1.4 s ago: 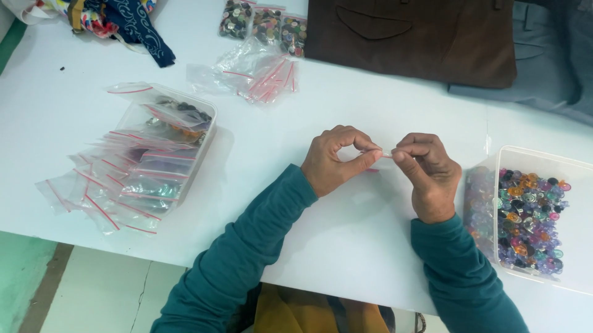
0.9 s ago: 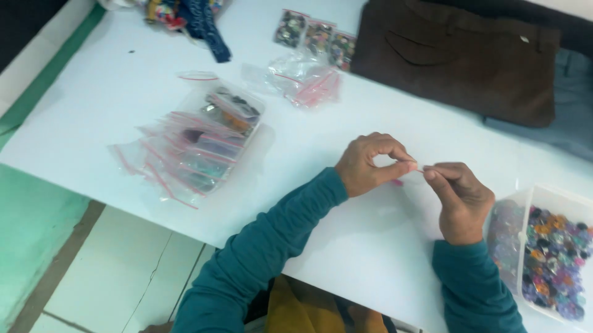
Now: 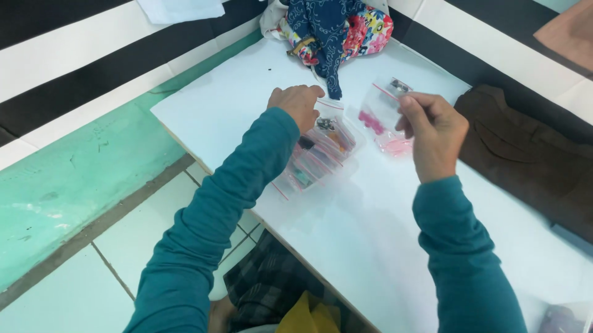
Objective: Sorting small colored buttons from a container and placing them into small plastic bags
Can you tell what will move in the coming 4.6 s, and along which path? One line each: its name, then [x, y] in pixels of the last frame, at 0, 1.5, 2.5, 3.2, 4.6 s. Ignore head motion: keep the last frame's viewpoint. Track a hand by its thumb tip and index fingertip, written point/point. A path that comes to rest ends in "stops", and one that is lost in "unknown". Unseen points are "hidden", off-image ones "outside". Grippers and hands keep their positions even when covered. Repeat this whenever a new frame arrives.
left hand: [315, 111]/[320, 94] outside outside outside outside
right hand: [406, 98]/[402, 99] outside outside outside outside

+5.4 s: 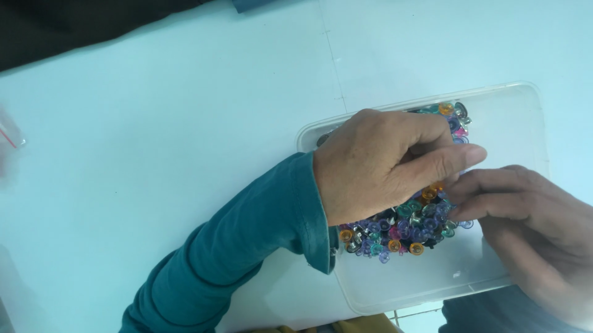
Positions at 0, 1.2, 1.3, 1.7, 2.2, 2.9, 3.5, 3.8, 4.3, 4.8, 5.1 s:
orange button: hidden hidden hidden hidden [212, 203] [200, 196] [193, 191] stops
left hand: [470, 159]/[441, 177] [375, 191]/[387, 168] [375, 202]/[391, 175] [397, 159]/[387, 165] [208, 226]/[203, 208] [174, 236]/[165, 203] [432, 190]/[426, 218] [413, 181]/[410, 211] [391, 181]/[388, 214] [395, 190]/[389, 199] [404, 186]/[397, 187]
right hand: [496, 213]/[454, 217] [423, 194]/[413, 172] [413, 193]/[409, 167] [407, 204]/[408, 186] [224, 298]/[198, 298] [177, 301]/[149, 298] [470, 204]/[460, 188] [450, 188]/[436, 174] [418, 220]/[413, 199] [417, 217]/[415, 196] [422, 213]/[421, 194]

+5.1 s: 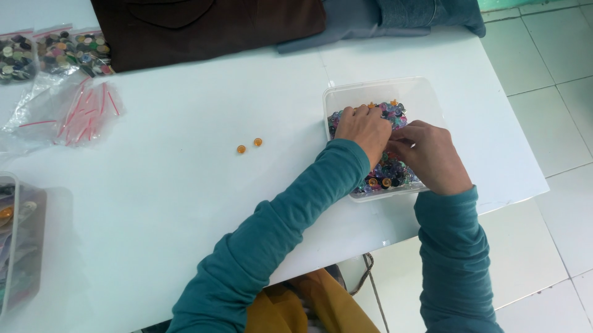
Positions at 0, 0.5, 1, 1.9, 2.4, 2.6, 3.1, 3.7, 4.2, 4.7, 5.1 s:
orange button: hidden hidden hidden hidden hidden hidden hidden [281, 191] [250, 173] stops
orange button: hidden hidden hidden hidden hidden hidden hidden [327, 185] [294, 179] [265, 174] [265, 173]
left hand: [378, 139]/[375, 140] [368, 126]/[366, 125] [239, 178]/[234, 172] [259, 162]/[252, 153] [367, 173]/[357, 171] [367, 170]/[353, 165] [353, 165]/[353, 170] [276, 199]/[267, 192] [242, 183]/[235, 175] [240, 184]/[231, 173] [322, 141]/[322, 130]
right hand: [391, 145]/[389, 136] [379, 134]/[381, 127] [256, 174]/[253, 166] [281, 168]/[282, 156] [395, 158]/[392, 151] [387, 166]/[379, 154] [381, 162]/[378, 148] [316, 195]/[313, 183] [259, 176]/[250, 174] [254, 178]/[241, 176] [337, 152]/[328, 144]

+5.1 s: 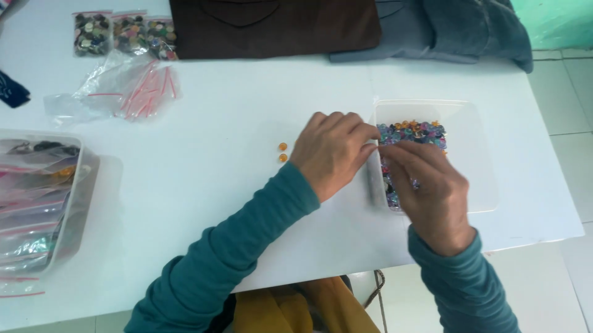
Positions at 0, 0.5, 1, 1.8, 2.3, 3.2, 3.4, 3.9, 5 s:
left hand: [374, 147]/[376, 136] [407, 131]/[407, 136] [401, 133]/[402, 140] [398, 141]/[400, 156] [400, 145]/[397, 162] [278, 199]/[272, 199] [281, 196]/[275, 192] [297, 182]/[289, 177] [407, 128]/[406, 139]
right hand: [391, 158]/[384, 149] [430, 138]/[421, 134] [429, 150]/[422, 143] [425, 136]/[424, 130] [423, 133]/[423, 129] [298, 195]/[294, 188] [292, 193]/[290, 189] [331, 203]/[325, 193] [434, 136]/[433, 134]

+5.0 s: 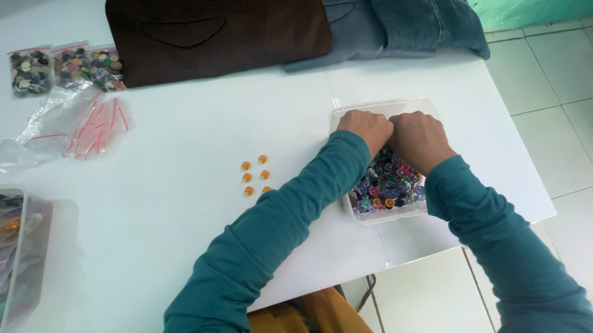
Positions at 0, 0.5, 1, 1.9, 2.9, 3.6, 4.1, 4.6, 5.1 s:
orange button: hidden hidden [293, 164] hidden hidden [249, 144] stops
empty clear zip bag: hidden hidden hidden hidden hidden [127, 251] [152, 216] [146, 211] [133, 225]
empty clear zip bag: hidden hidden hidden hidden hidden hidden [129, 268] [153, 264] [143, 220]
left hand: [369, 131]/[369, 142] [368, 120]/[364, 127] [228, 138]/[231, 140] [180, 139]/[187, 133] [69, 138]/[45, 116] [103, 243]/[103, 203] [92, 193]/[92, 170] [145, 304]/[142, 271] [132, 256]/[109, 243]
right hand: [396, 136]/[396, 133] [377, 131]/[381, 130] [287, 179]/[290, 174] [213, 147]/[216, 144] [71, 119]/[50, 115] [153, 243]/[150, 243] [173, 216]/[176, 211] [173, 205]/[178, 201] [160, 245]/[158, 242]

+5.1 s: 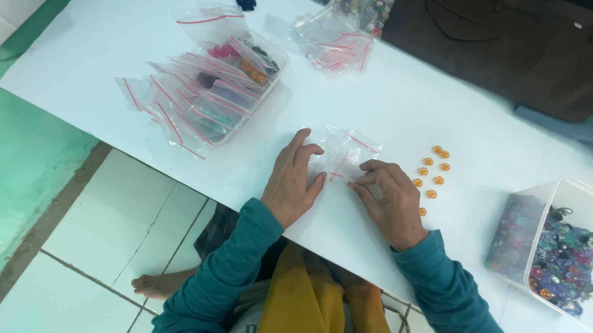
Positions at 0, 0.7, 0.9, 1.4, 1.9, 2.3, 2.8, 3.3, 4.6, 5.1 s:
empty clear zip bag: [350, 154] [419, 158] [445, 155] [439, 155] [441, 164] [438, 161] [440, 163] [442, 165] [435, 154] [435, 155]
left hand: [322, 174]/[320, 152] [424, 136]/[427, 179] [466, 129]/[460, 142] [437, 153]/[433, 151] [444, 167]/[433, 163] [445, 162]/[430, 160] [448, 163]/[428, 162] [452, 183]/[470, 140] [439, 176]/[451, 136] [439, 175]/[449, 137]
right hand: [355, 183]/[359, 180] [431, 191]/[451, 197] [435, 187]/[450, 192] [465, 171]/[473, 161] [427, 180]/[442, 173] [437, 179]/[456, 167] [435, 178]/[453, 154] [435, 177]/[439, 181] [442, 159]/[445, 151] [451, 156]/[453, 144]

